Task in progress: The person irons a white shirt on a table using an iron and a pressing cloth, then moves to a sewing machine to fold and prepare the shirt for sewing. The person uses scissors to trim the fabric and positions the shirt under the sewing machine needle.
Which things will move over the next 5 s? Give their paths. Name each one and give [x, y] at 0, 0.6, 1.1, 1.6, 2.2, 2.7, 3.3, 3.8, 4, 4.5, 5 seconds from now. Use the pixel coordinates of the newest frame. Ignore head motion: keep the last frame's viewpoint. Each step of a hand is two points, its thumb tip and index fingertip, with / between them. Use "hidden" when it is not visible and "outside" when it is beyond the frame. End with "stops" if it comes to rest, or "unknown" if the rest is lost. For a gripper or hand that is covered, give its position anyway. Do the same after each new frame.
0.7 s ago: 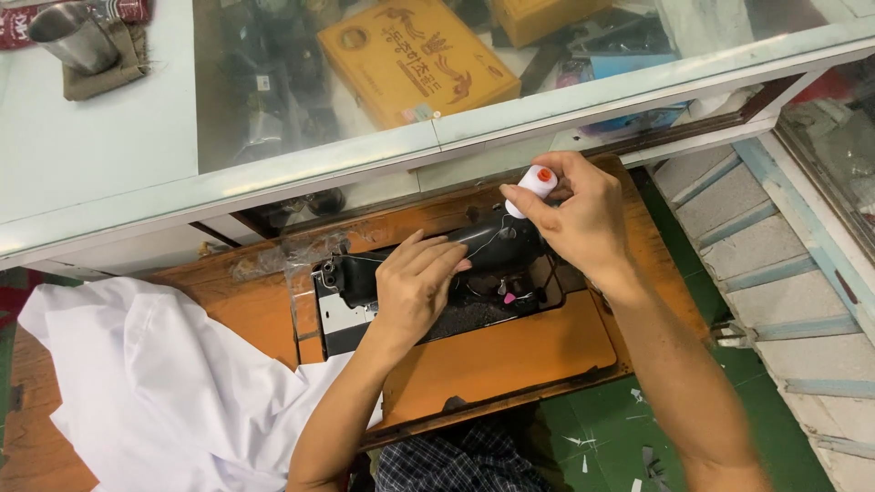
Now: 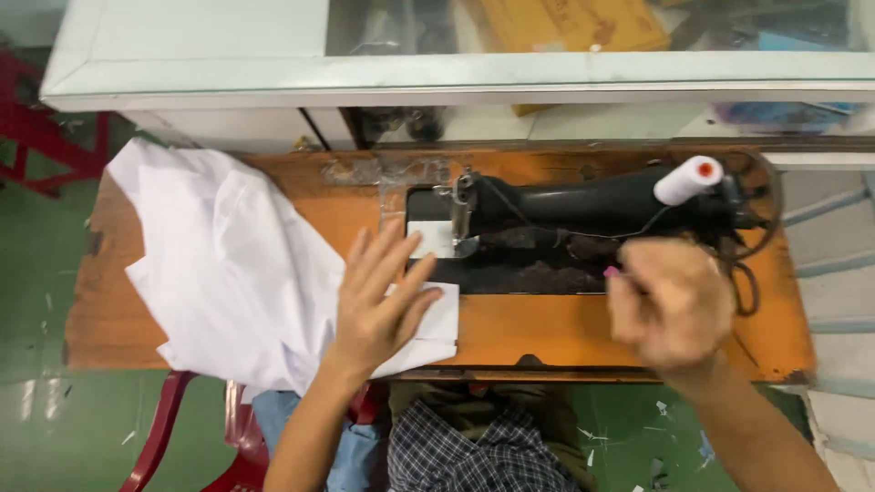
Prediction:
white shirt: [246, 267] [254, 291] [282, 280] [275, 274] [283, 282] [288, 282] [290, 288] [284, 289] [283, 290] [276, 290] [270, 294]
left hand: [442, 289]/[434, 261] [349, 311]/[346, 284] [368, 257]/[356, 225] [371, 277]/[355, 240] [454, 306]/[459, 292] [464, 295]/[461, 298] [441, 341]/[448, 329] [459, 333]/[465, 333] [459, 338]/[457, 336] [434, 341]/[435, 339] [415, 341]/[418, 342]
right hand: [602, 275]/[614, 259] [473, 362]/[491, 360] [496, 314]/[505, 286] [466, 389]/[469, 336] [483, 328]/[486, 313] [474, 324]/[477, 322] [452, 355]/[465, 321] [464, 351]/[480, 302] [471, 335]/[491, 346] [477, 335]/[483, 347] [479, 337]/[475, 326]

